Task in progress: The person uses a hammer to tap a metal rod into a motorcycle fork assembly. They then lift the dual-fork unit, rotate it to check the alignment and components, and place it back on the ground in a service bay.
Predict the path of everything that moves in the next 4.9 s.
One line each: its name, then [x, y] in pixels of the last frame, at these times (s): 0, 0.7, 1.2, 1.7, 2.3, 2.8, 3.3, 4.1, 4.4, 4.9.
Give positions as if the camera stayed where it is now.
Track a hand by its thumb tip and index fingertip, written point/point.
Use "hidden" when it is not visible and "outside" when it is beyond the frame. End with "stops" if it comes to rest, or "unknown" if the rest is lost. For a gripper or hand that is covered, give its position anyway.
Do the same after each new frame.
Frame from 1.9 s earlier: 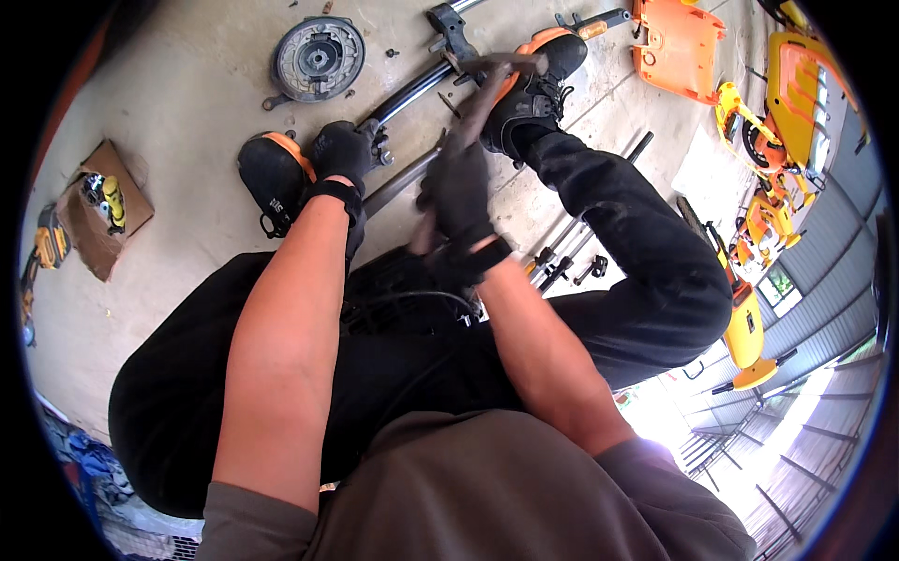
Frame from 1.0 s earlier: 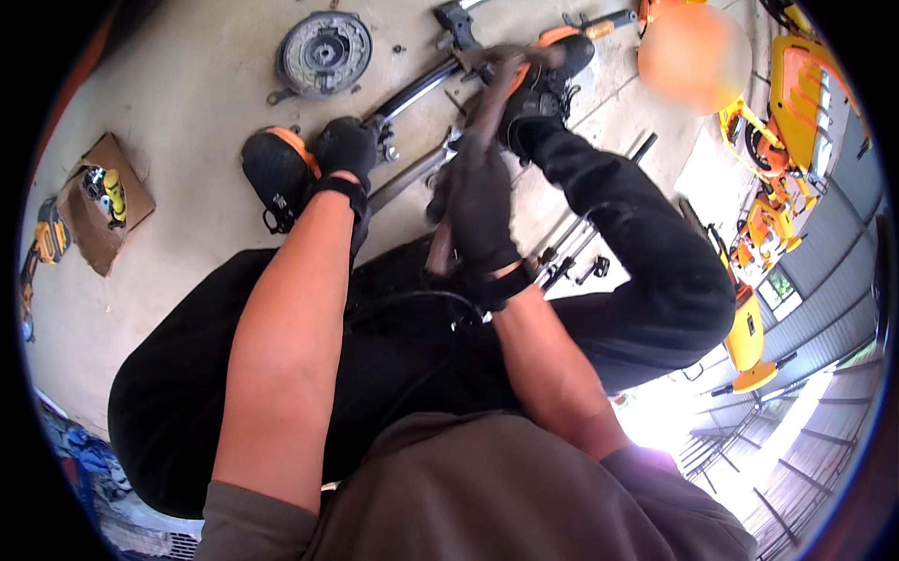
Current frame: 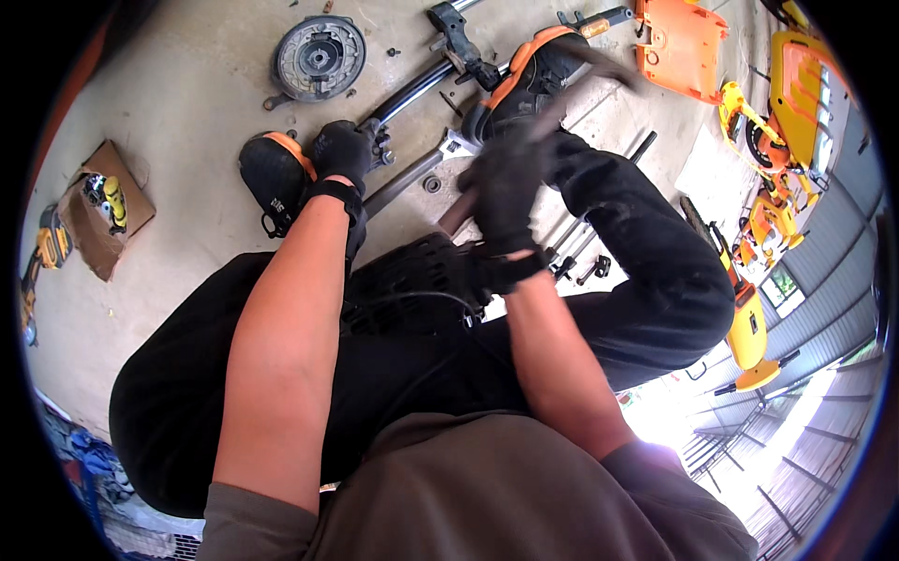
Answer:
metal hammer with a brown handle: [541, 126] [577, 109] [492, 131] [499, 124] [590, 126] [476, 132] [496, 138] [512, 121] [497, 125] [576, 115]
left hand: [378, 123]/[379, 139] [375, 124]/[375, 142] [381, 120]/[382, 138] [377, 120]/[378, 137] [377, 117]/[368, 142] [375, 124]/[369, 143] [367, 126]/[353, 141] [362, 132]/[356, 146] [366, 125]/[356, 142] [367, 126]/[358, 143]
right hand: [512, 120]/[492, 137] [539, 103]/[513, 118] [496, 127]/[483, 140] [487, 123]/[474, 139] [552, 117]/[525, 123] [481, 134]/[472, 149] [478, 143]/[464, 163] [481, 133]/[469, 143] [488, 123]/[475, 135] [549, 117]/[524, 131]

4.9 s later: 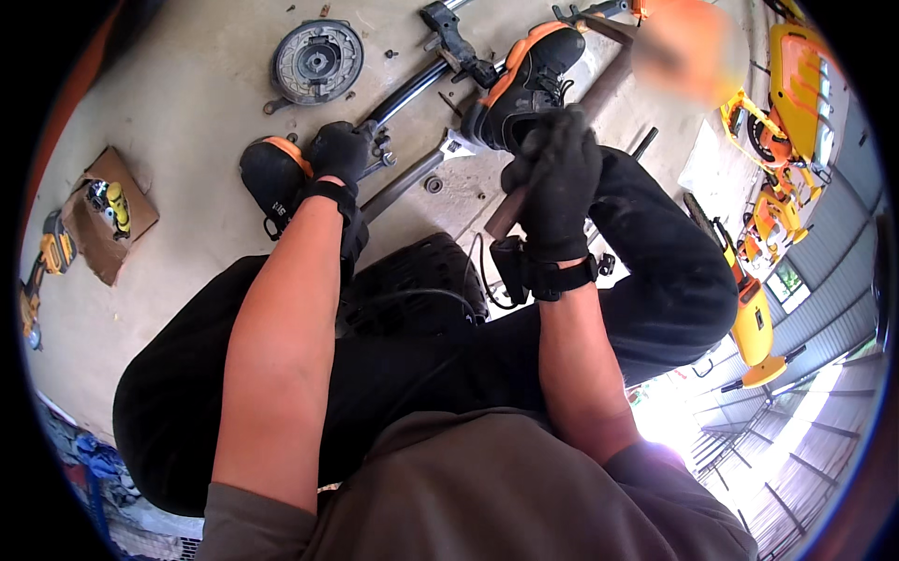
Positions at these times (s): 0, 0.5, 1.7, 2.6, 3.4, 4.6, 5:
metal hammer with a brown handle: [582, 115] [517, 127] [475, 126] [477, 127] [484, 127] [472, 126] [494, 131]
right hand: [554, 116]/[529, 131] [512, 131]/[502, 140] [466, 125]/[459, 142] [474, 123]/[455, 138] [489, 92]/[472, 106] [477, 89]/[471, 105] [497, 82]/[486, 102]

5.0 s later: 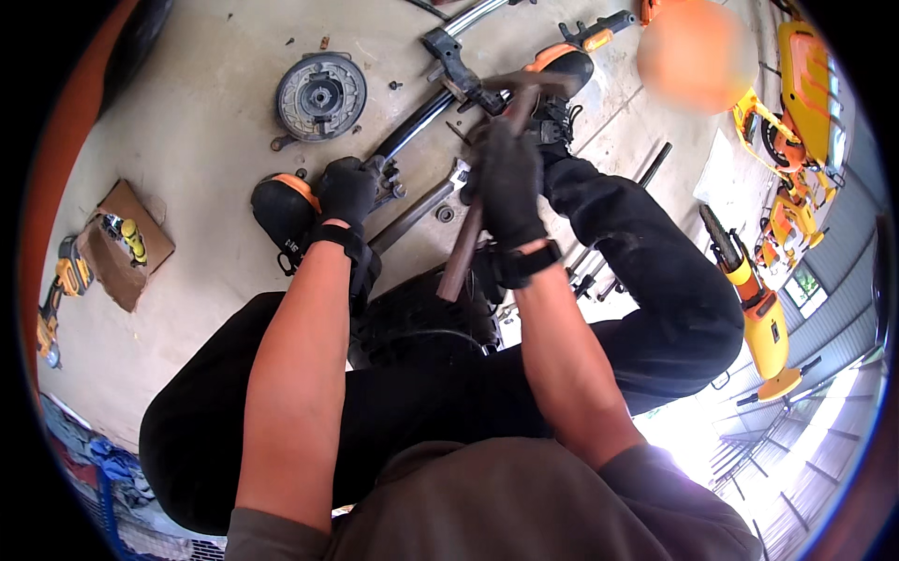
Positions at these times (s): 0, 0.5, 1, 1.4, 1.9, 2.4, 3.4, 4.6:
metal hammer with a brown handle: [497, 161] [515, 153] [520, 148] [539, 140] [501, 157] [469, 166] [478, 157] [472, 159]
right hand: [498, 111]/[488, 131] [520, 108]/[502, 126] [522, 110]/[506, 129] [526, 102]/[505, 123] [498, 110]/[487, 129] [489, 118]/[475, 136] [482, 123]/[474, 138] [477, 120]/[464, 138]

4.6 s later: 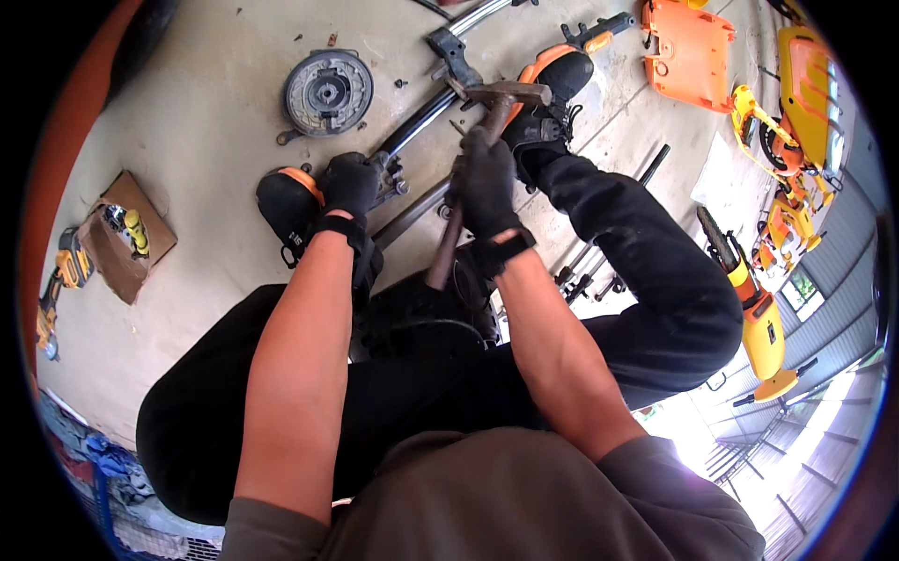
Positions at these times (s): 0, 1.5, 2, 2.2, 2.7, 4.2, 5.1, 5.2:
metal hammer with a brown handle: [476, 161] [502, 220] [493, 171] [478, 181] [501, 182] [501, 182] [480, 190] [503, 194]
motorcycle dual-fork assembly with a black stem: [464, 76] [469, 79] [460, 70] [453, 68] [429, 76] [510, 103] [497, 97] [496, 95]
left hand: [385, 151]/[368, 170] [374, 143]/[369, 143] [352, 192]/[329, 196] [355, 189]/[326, 186] [363, 190]/[340, 183] [432, 220]/[426, 223] [427, 208]/[414, 220] [422, 207]/[408, 218]
right hand: [482, 124]/[468, 141] [505, 178]/[492, 191] [493, 148]/[483, 150] [476, 157]/[467, 163] [445, 132]/[437, 133] [490, 123]/[487, 132] [474, 188]/[472, 190] [499, 181]/[487, 184]

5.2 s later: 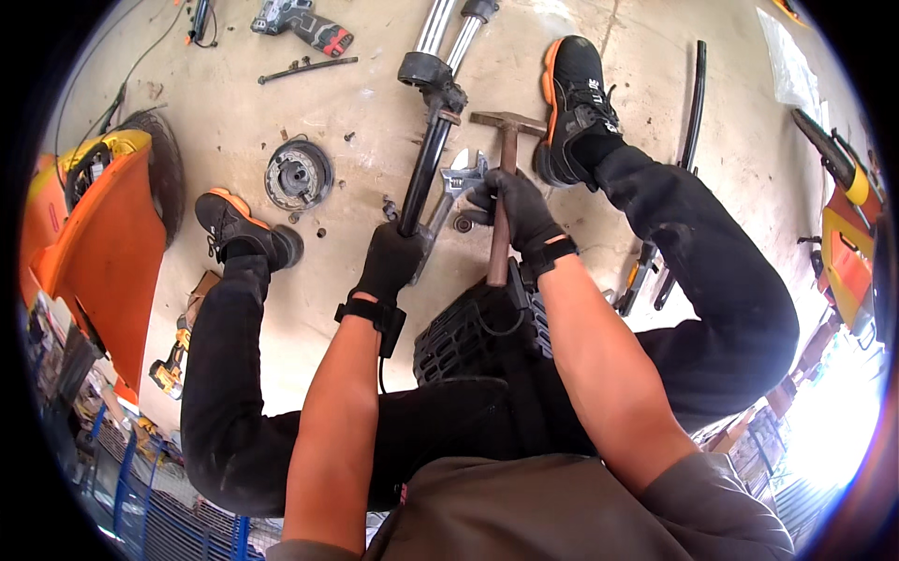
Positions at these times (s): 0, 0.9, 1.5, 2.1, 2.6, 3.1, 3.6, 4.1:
metal hammer with a brown handle: [506, 185] [559, 189] [540, 189] [543, 191] [507, 204] [565, 179] [537, 185] [507, 199]
motorcycle dual-fork assembly with a black stem: [444, 93] [446, 87] [432, 89] [429, 92] stops
right hand: [490, 174]/[486, 182] [552, 194]/[519, 209] [533, 192]/[506, 211] [536, 195]/[505, 213] [500, 206]/[486, 223] [543, 189]/[516, 203] [516, 199]/[496, 217] [502, 199]/[487, 220]

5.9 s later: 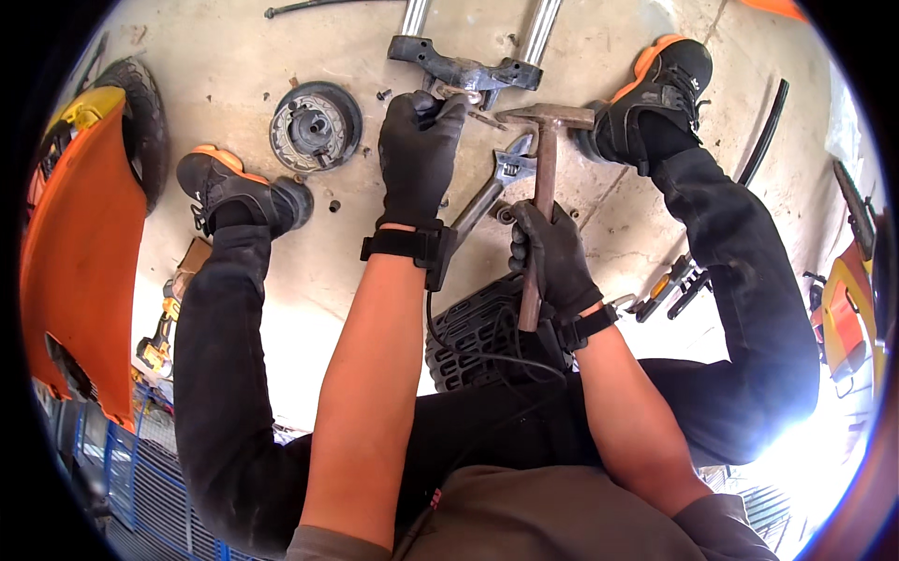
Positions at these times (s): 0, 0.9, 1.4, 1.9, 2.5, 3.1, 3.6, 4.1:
metal hammer with a brown handle: [544, 199] [539, 201] [551, 204] [566, 211] [538, 209] [552, 201] [582, 187] [538, 200]
left hand: [462, 104]/[439, 108] [466, 115]/[444, 115] [450, 151]/[430, 143] [438, 183]/[421, 188] stops
right hand: [523, 206]/[516, 220] [518, 206]/[510, 217] [536, 199]/[526, 221] [569, 230]/[530, 250] [553, 223]/[525, 250] [564, 223]/[526, 245] [576, 227]/[543, 250] [550, 221]/[523, 243]

